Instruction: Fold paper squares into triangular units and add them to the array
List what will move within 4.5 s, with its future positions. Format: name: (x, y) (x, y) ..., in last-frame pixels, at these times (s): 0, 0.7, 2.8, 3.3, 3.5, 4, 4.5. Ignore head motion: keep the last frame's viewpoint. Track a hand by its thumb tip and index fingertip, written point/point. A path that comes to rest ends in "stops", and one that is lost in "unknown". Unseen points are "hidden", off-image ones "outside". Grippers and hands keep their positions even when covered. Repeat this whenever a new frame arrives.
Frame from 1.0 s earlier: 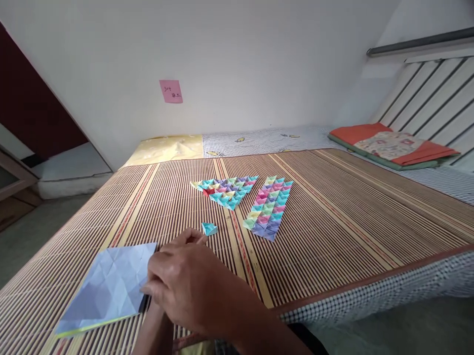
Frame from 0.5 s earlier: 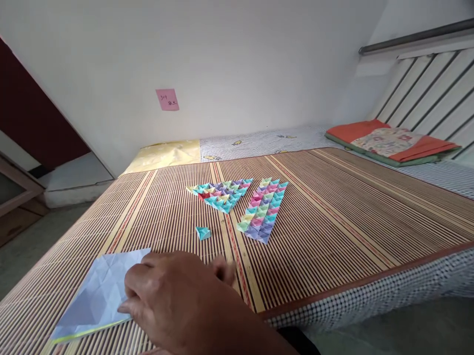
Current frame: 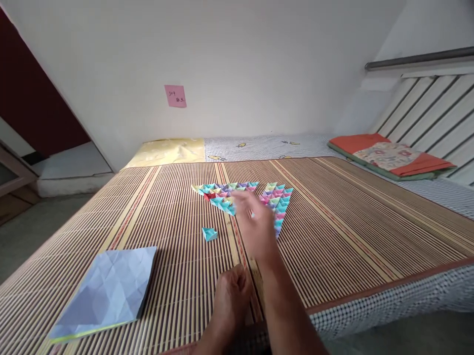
left hand: (250, 271)/(243, 292) (250, 266)/(250, 261) (251, 245)/(254, 237) (244, 241)/(244, 234) (245, 242)/(244, 232) (244, 241)/(242, 233) (239, 239)/(237, 237)
right hand: (239, 205)/(231, 203) (296, 218)/(297, 217) unknown

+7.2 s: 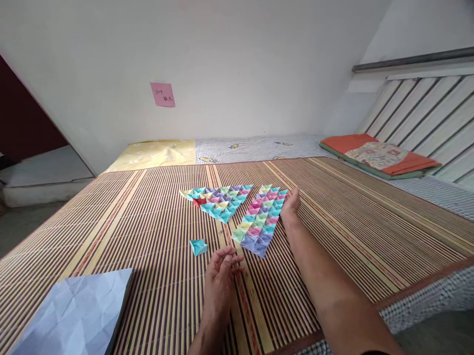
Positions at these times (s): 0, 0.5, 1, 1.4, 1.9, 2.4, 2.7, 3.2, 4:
small teal folded paper unit: (198, 247) (198, 247) (197, 248) (198, 247) (198, 262) (195, 263) (194, 262) (201, 251) (211, 238)
left hand: (233, 251)/(233, 249) (238, 253)/(239, 272) (141, 243)/(147, 248) (165, 248)/(167, 244) (178, 249)/(177, 245) (189, 267)/(192, 251) (189, 261)/(184, 266) unknown

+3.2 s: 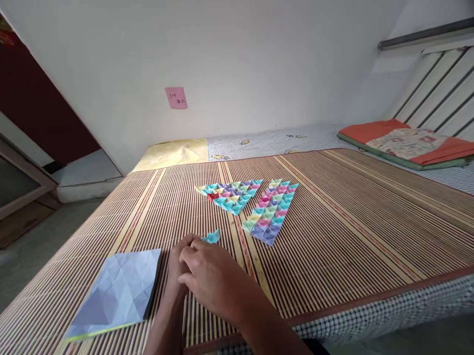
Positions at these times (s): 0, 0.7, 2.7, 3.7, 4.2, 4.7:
small teal folded paper unit: (215, 238) (223, 227) hidden (227, 237) stops
lavender paper sheet: (118, 291) (118, 291) (118, 291) (118, 291) (125, 298) (115, 308)
right hand: (177, 277)/(180, 267) (153, 293)/(164, 280) unknown

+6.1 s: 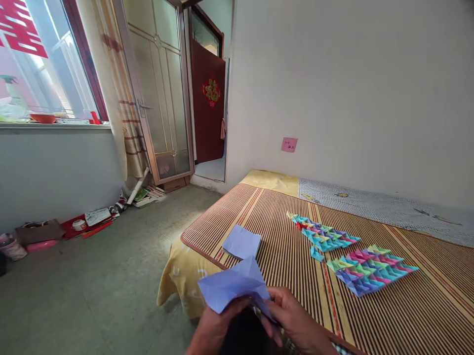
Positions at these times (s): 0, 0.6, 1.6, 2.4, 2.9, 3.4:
lavender paper sheet: (236, 286) (238, 286) (256, 299) (261, 300) (248, 286) (254, 286)
right hand: (254, 294)/(254, 316) (255, 300)/(250, 309) (276, 282)/(275, 291) (278, 289)/(274, 291) (294, 309)/(283, 292) (294, 302)/(290, 314)

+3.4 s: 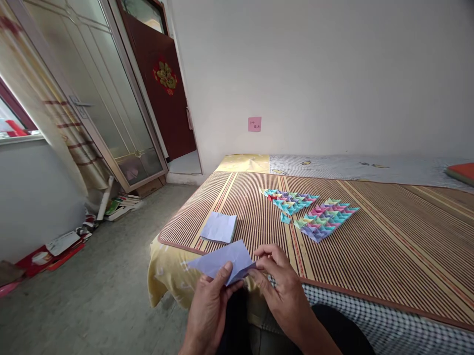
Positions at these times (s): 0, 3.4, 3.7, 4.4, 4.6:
lavender paper sheet: (226, 263) hidden (289, 320) (294, 315) (301, 326)

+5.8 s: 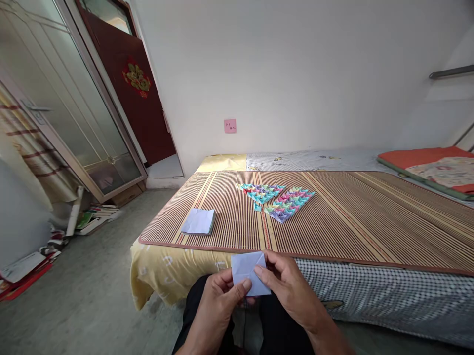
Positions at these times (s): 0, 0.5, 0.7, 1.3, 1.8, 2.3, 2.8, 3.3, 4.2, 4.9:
lavender paper sheet: (250, 273) (254, 281) (253, 278) (251, 282) (251, 283) (251, 284) (254, 273) (246, 260) stops
left hand: (255, 278)/(257, 287) (257, 273)/(260, 277) (255, 272)/(256, 278) (257, 272)/(262, 299) (256, 275)/(258, 292) (265, 278)/(256, 296) (260, 272)/(267, 289) (251, 260)/(252, 269) (255, 261)/(258, 258) (254, 266)/(260, 262)
right hand: (252, 267)/(253, 275) (261, 263)/(261, 265) (263, 264)/(265, 269) (262, 263)/(260, 271) (261, 266)/(263, 272) (256, 264)/(259, 278) (261, 248)/(258, 261) (256, 258)/(259, 273) (261, 255)/(254, 250) (260, 260)/(252, 253)

